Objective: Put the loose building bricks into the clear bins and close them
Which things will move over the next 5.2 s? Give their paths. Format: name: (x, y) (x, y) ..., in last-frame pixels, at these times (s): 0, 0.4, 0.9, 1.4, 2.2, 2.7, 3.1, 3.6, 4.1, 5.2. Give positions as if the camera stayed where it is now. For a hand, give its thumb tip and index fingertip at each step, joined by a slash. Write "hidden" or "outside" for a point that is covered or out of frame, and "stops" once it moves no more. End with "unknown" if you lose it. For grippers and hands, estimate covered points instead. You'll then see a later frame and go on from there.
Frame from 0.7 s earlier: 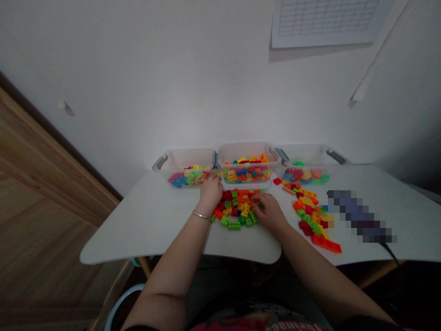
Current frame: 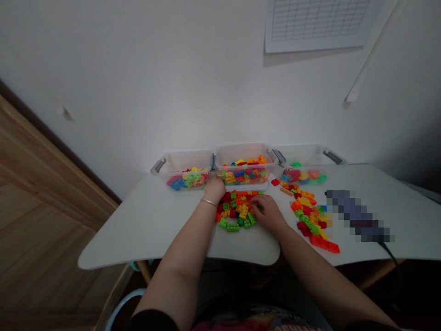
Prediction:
small yellow brick: (217, 181) (217, 181) (217, 181) (217, 181) (217, 181) (217, 181) (217, 181) (217, 182) (217, 184) (202, 163)
left hand: (219, 184)/(220, 181) (218, 187)/(218, 187) (219, 187)/(215, 186) (217, 186)/(216, 186) (194, 169)/(193, 169) (188, 165)/(184, 167) (207, 172)/(207, 171) (219, 186)/(217, 184) (219, 186)/(216, 185) (201, 164)/(200, 161)

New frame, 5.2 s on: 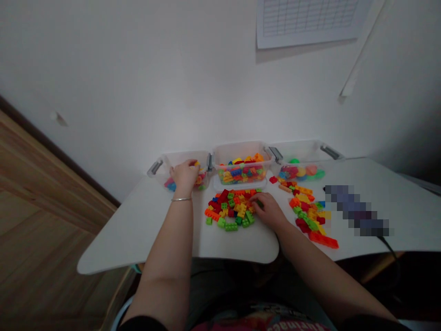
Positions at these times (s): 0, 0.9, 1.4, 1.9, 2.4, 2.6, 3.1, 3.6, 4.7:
small red brick: hidden hidden (258, 196) (261, 197) (267, 189) (273, 162) (252, 153) (248, 158) (248, 158)
left hand: (197, 164)/(196, 162) (228, 199)/(232, 193) (221, 198)/(225, 194) (218, 197)/(222, 193) stops
right hand: (254, 202)/(250, 202) (260, 200)/(256, 192) (255, 201)/(253, 194) (263, 203)/(257, 197) (266, 193)/(265, 186) (272, 167)/(273, 158) (251, 158)/(248, 157) (273, 158)/(270, 157) (269, 193)/(264, 193)

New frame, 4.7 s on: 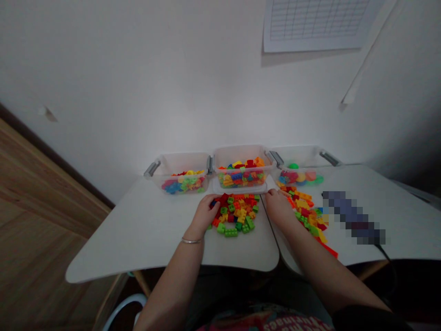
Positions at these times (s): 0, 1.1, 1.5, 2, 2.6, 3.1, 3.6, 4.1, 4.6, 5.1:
red square brick: (270, 192) (268, 195) (253, 158) hidden hidden hidden hidden hidden hidden hidden
long orange brick: (329, 250) (329, 250) (329, 250) (329, 250) (329, 250) (329, 250) (329, 250) (329, 250) (329, 250) (276, 232)
bunch of mixed colorful bricks: (311, 217) (311, 217) (311, 217) (311, 217) (297, 211) (293, 209) (268, 202) (271, 206) (271, 206) (263, 210)
right hand: (271, 199)/(264, 198) (268, 197)/(265, 192) (254, 162)/(256, 157) (238, 166)/(235, 162) (283, 216)/(288, 200) (289, 213)/(292, 203) (265, 206)/(262, 199) (278, 200)/(276, 194) (294, 209)/(301, 200) (267, 204)/(267, 199)

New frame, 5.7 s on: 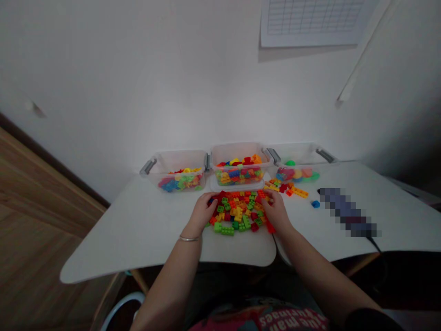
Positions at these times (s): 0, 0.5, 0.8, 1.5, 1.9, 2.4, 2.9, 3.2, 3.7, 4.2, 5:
long orange brick: (270, 225) (275, 226) (275, 226) (275, 226) (275, 226) (275, 226) (275, 226) (276, 234) (271, 224) (272, 223) (270, 151)
bunch of yellow, orange and red bricks: (285, 188) (285, 189) (278, 190) (270, 188) (270, 190) (269, 194) stops
right hand: (263, 197)/(263, 191) (295, 197)/(302, 190) (281, 195)/(286, 189) (272, 188)/(270, 179) (266, 189)/(267, 184) (267, 190)/(267, 187) (272, 197)/(274, 189) (267, 217)/(271, 197) (270, 203)/(270, 191) (279, 224)/(271, 218) (270, 157)/(274, 153)

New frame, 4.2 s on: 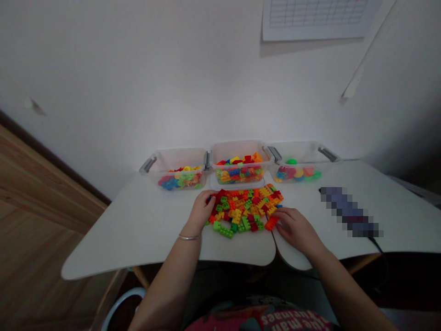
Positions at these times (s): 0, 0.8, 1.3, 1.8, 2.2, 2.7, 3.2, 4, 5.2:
long orange brick: (271, 222) (270, 149) (255, 159) (255, 159) (255, 159) (255, 159) hidden hidden hidden
small orange brick: hidden hidden hidden (281, 198) (282, 197) (282, 196) (272, 157) (253, 156) hidden
long red brick: hidden hidden hidden hidden hidden hidden (220, 194) (220, 194) (230, 199)
left hand: (214, 197)/(219, 194) (214, 197)/(219, 194) (213, 197)/(218, 194) (214, 198)/(219, 194) (214, 197)/(219, 194) (214, 197)/(219, 194) (214, 197)/(219, 193) (216, 201)/(219, 194) (223, 203)/(226, 197)
right hand: (279, 224)/(271, 217) (270, 156)/(274, 151) (261, 159)/(258, 160) (282, 195)/(278, 193) (284, 198)/(279, 193) (281, 200)/(279, 195) (271, 161)/(273, 153) (247, 154)/(243, 152) (238, 205)/(234, 198)

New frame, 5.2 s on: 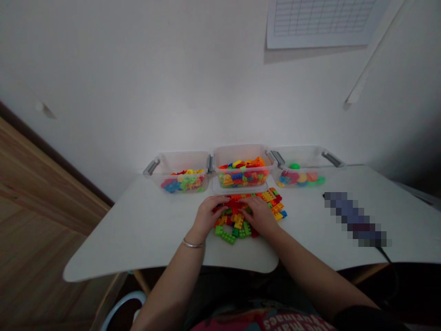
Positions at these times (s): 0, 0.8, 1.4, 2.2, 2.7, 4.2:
long red brick: (233, 203) (250, 147) (239, 161) stops
yellow brick: hidden (238, 219) (238, 219) (238, 219) (238, 216) (246, 160)
left hand: (226, 207)/(229, 201) (218, 203)/(223, 198) stops
right hand: (241, 210)/(237, 202) (255, 156)/(256, 152) (250, 159)/(251, 158) (234, 222)/(233, 211) (236, 220)/(236, 215) (244, 161)/(248, 160)

